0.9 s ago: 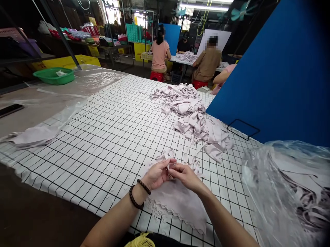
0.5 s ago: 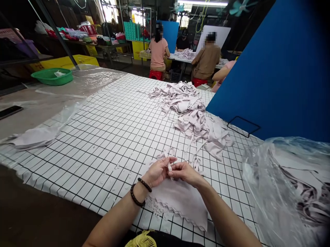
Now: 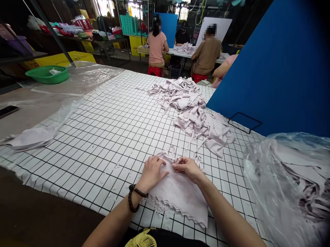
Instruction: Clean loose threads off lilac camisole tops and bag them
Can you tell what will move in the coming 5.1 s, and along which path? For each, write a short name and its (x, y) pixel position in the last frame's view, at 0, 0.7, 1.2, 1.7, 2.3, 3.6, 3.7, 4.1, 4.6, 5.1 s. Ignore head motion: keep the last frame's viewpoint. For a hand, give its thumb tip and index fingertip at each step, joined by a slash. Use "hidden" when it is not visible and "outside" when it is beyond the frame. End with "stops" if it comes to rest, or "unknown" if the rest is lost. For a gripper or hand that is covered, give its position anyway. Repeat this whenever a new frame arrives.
left hand: (168, 172)/(166, 165) (164, 168)/(160, 167) (164, 168)/(160, 169) (149, 171)/(150, 169) (150, 163)/(153, 160) (152, 168)/(150, 168) (151, 167)/(150, 166) (154, 167)/(151, 167) (153, 165)/(150, 167) (153, 167)/(147, 163)
right hand: (174, 166)/(176, 164) (161, 164)/(168, 164) (165, 168)/(170, 167) (187, 197)/(185, 184) (206, 197)/(209, 195) (208, 193)/(211, 199) (209, 193)/(211, 199) (214, 194)/(212, 195) (212, 196)/(213, 201) (210, 198)/(214, 210)

